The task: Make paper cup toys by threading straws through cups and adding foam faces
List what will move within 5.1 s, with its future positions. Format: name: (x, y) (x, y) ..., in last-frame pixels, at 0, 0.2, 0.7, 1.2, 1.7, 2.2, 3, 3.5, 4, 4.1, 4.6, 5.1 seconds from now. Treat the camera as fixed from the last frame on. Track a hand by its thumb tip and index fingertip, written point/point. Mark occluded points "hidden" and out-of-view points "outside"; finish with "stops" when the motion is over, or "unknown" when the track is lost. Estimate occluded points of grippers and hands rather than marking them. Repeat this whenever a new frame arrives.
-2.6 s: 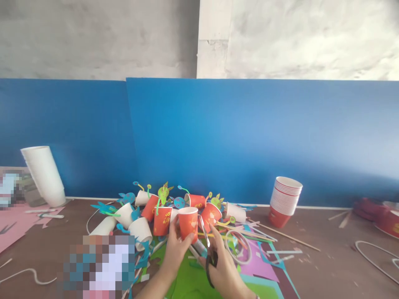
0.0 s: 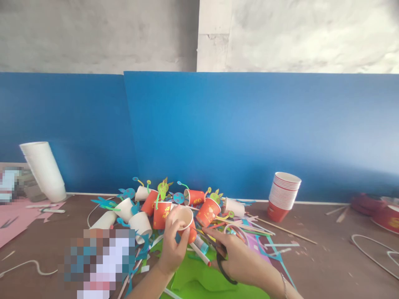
black-handled scissors: (214, 245) (215, 245) (215, 245) (216, 248) (213, 249) (218, 247) (217, 245) (219, 247) (215, 251) (217, 248) (214, 252) (224, 246)
left hand: (186, 227)/(188, 230) (186, 227)/(187, 230) (186, 224)/(187, 230) (187, 226)/(188, 230) (186, 226)/(188, 229) (188, 226)/(190, 228) (190, 226)/(191, 235) (190, 227)/(192, 236) (190, 227)/(191, 237) (190, 227)/(191, 238) (190, 228)/(190, 239) (189, 226)/(191, 236)
right hand: (222, 263)/(202, 232) (223, 265)/(201, 233) (226, 264)/(202, 232) (225, 265)/(202, 233) (215, 268)/(198, 233) (211, 267)/(197, 245) (214, 265)/(198, 238) (214, 263)/(199, 241) (214, 270)/(198, 238) (211, 263)/(197, 242) (216, 273)/(198, 239) (220, 242)/(226, 248)

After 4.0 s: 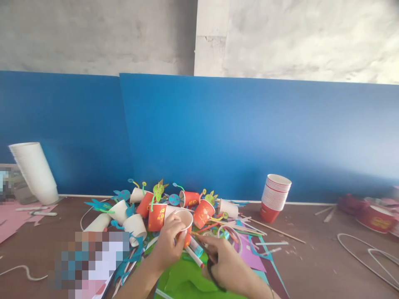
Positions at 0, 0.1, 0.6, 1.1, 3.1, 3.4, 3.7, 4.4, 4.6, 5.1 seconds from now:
red paper cup: (185, 228) (185, 228) (185, 228) (183, 227) (188, 235) (192, 243) (190, 239) (196, 245) (200, 234) (192, 237)
black-handled scissors: (208, 252) (211, 249) (207, 254) (217, 248) (192, 279) stops
thin wooden stick: hidden hidden hidden hidden (237, 226) (229, 221) (223, 220) (215, 236) stops
left hand: (184, 229)/(185, 239) (184, 229)/(185, 239) (185, 230)/(184, 241) (183, 228)/(185, 237) (186, 223)/(188, 226) (190, 231)/(193, 235) (188, 231)/(191, 233) (198, 241)/(196, 221) (204, 254)/(196, 215) (188, 248)/(195, 220)
right hand: (207, 270)/(192, 240) (204, 264)/(191, 243) (208, 274)/(192, 240) (212, 243)/(219, 249) (245, 222)/(240, 225) (236, 221)/(233, 225) (227, 222)/(223, 228) (206, 243)/(211, 254) (206, 239)/(211, 253) (219, 241)/(223, 255)

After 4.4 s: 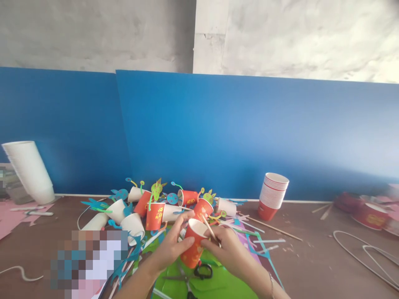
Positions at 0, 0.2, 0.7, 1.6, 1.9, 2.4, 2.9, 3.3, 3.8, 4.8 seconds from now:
red paper cup: (194, 243) (198, 233) (190, 236) (192, 231) (194, 231) (192, 233) (194, 233) (194, 231) (190, 228) (189, 227)
thin wooden stick: (213, 235) (212, 234) (211, 234) (205, 234) (206, 234) (210, 236) (212, 234) (208, 233) (203, 234) (199, 238)
left hand: (196, 240)/(194, 220) (202, 252)/(194, 214) (186, 247)/(192, 219) (193, 239)/(189, 217) (194, 239)/(189, 218) (192, 243)/(192, 218) (194, 244)/(194, 221) (197, 241)/(192, 218) (195, 235)/(190, 212) (189, 236)/(188, 214)
right hand: (204, 241)/(208, 252) (204, 237)/(209, 252) (217, 240)/(220, 254) (216, 237)/(223, 251) (217, 238)/(222, 253) (217, 236)/(221, 253) (218, 235)/(222, 255) (212, 233)/(215, 251) (208, 233)/(210, 248) (199, 235)/(205, 251)

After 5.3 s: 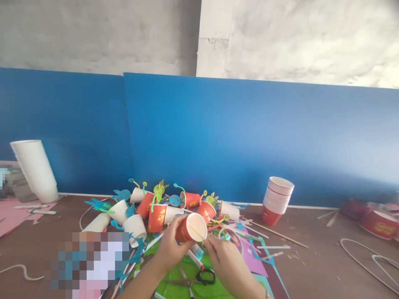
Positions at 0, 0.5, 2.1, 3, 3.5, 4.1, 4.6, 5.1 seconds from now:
red paper cup: (192, 230) (184, 221) (191, 238) (197, 246) (183, 223) (181, 219) (190, 228) (195, 234)
black-handled scissors: (192, 282) (192, 282) (210, 247) (210, 256) (219, 233) (188, 282) stops
thin wooden stick: (203, 239) (215, 234) (229, 274) (229, 274) (229, 274) (215, 268) (221, 254) (221, 257)
left hand: (195, 238)/(189, 218) (187, 227)/(177, 213) (197, 254)/(195, 224) (207, 269)/(204, 229) (186, 231)/(181, 209) (184, 226)/(177, 211) (193, 238)/(187, 216) (200, 246)/(192, 221)
right hand: (208, 239)/(207, 255) (219, 237)/(222, 255) (221, 243)/(201, 232) (224, 257)/(202, 233) (223, 245)/(207, 235) (226, 269)/(214, 259) (219, 244)/(217, 253) (212, 245)/(213, 255)

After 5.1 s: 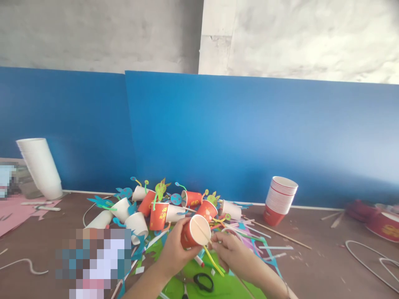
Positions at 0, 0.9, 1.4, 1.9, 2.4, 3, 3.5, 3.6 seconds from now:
red paper cup: (196, 233) (199, 241) (201, 237) (207, 250) (196, 241) (204, 242) (208, 249) (208, 248)
thin wooden stick: (222, 257) (213, 247) (206, 237) (231, 221) (250, 210) (233, 236) (228, 231) (228, 232)
left hand: (201, 245)/(193, 220) (203, 247)/(200, 232) (209, 254)/(202, 227) (220, 275)/(209, 228) (208, 255)/(196, 224) (210, 258)/(203, 226) (211, 266)/(205, 230) (212, 267)/(205, 231)
right hand: (213, 245)/(214, 254) (211, 242)/(216, 253) (217, 225)/(224, 258) unknown

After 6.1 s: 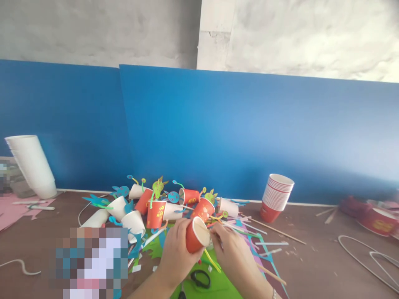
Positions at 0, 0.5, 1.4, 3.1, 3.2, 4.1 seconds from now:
red paper cup: (197, 235) (193, 230) (208, 254) (179, 222) stops
thin wooden stick: (240, 252) (217, 243) (213, 246) (228, 250) (231, 250) (211, 262)
left hand: (198, 242)/(194, 222) (191, 235)/(189, 217) (216, 284)/(209, 236) (181, 218)/(183, 214) (183, 219)/(184, 214) (184, 223)/(182, 212)
right hand: (216, 233)/(212, 240) (217, 241)/(217, 244) (213, 219)/(219, 237) (229, 251)/(228, 255) (231, 247)/(230, 254) (211, 266)/(221, 287)

